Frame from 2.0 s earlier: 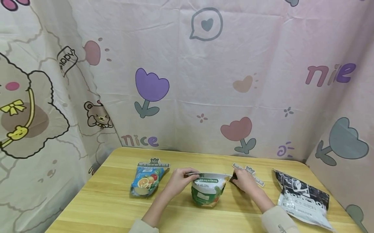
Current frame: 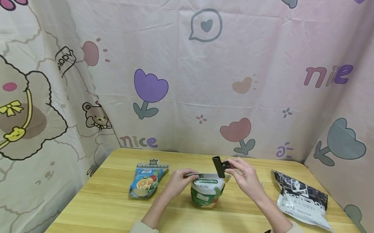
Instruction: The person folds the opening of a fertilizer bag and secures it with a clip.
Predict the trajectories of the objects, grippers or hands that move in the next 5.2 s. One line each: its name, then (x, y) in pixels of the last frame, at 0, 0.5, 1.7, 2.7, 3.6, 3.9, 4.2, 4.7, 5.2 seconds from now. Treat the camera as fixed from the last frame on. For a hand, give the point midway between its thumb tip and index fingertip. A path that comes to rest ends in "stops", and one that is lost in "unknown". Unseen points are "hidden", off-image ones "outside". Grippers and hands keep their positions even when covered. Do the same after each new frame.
green and white fertilizer pouch: (207, 192) (207, 191) (206, 193) (206, 192) (205, 178) (206, 184) (206, 186) stops
black bag clip: (220, 166) (209, 170) (202, 175) (210, 174) (207, 156) (207, 167) stops
left hand: (195, 177) (195, 177) (195, 177) (194, 187) (197, 181) (200, 187) stops
right hand: (223, 168) (208, 170) (204, 176) (214, 191) (209, 181) (206, 187) stops

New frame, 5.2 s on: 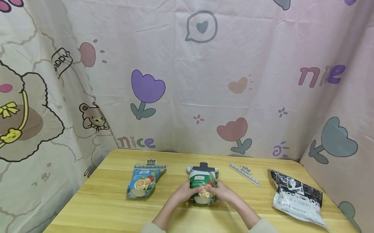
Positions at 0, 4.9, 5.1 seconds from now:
black and white fertilizer bag: (297, 197) (266, 189) (265, 189)
left hand: (195, 188) (254, 183) (251, 179)
right hand: (203, 189) (290, 179) (278, 185)

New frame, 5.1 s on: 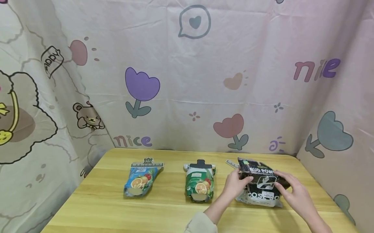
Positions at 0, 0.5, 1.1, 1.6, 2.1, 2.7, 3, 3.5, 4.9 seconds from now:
black and white fertilizer bag: (261, 184) (263, 191) (265, 195) (265, 195) (265, 195) (265, 196) (265, 195) (264, 196) (263, 193)
left hand: (247, 174) (258, 177) (262, 189) (258, 187) (257, 185) (256, 186) (260, 188) (262, 189) (248, 180)
right hand: (274, 179) (271, 185) (266, 190) (265, 190) (265, 189) (266, 188) (266, 185) (264, 188) (278, 183)

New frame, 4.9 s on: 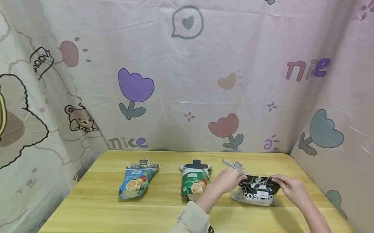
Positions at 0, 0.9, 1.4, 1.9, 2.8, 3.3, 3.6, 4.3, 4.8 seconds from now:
left hand: (243, 179) (246, 185) (248, 185) (249, 187) (251, 183) (249, 181) (247, 181) (245, 181) (247, 184)
right hand: (273, 181) (257, 186) (256, 188) (255, 187) (257, 183) (261, 181) (265, 181) (274, 183) (261, 186)

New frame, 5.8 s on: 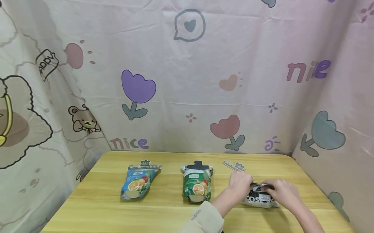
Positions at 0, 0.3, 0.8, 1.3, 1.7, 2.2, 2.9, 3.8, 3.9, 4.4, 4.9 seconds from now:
black and white fertilizer bag: (259, 196) (257, 196) (258, 196) (258, 194) (258, 194) (245, 192) (240, 193) stops
left hand: (249, 188) (254, 188) (252, 186) (250, 184) (243, 185) (229, 180) (234, 180) (230, 180) (228, 180) (224, 178) (226, 182)
right hand: (260, 190) (256, 188) (259, 187) (264, 185) (270, 186) (255, 182) (239, 180) (245, 181) (245, 181) (252, 181) (246, 181)

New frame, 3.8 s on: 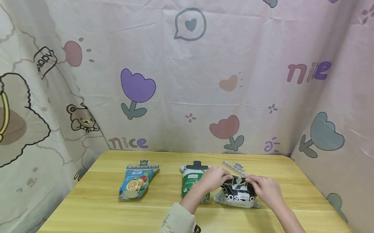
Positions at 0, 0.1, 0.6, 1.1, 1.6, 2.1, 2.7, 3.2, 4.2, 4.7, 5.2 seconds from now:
right hand: (244, 182) (245, 182) (251, 182) (246, 182) (240, 188) (239, 187) (240, 182) (249, 182) (241, 165) (239, 172) (238, 170)

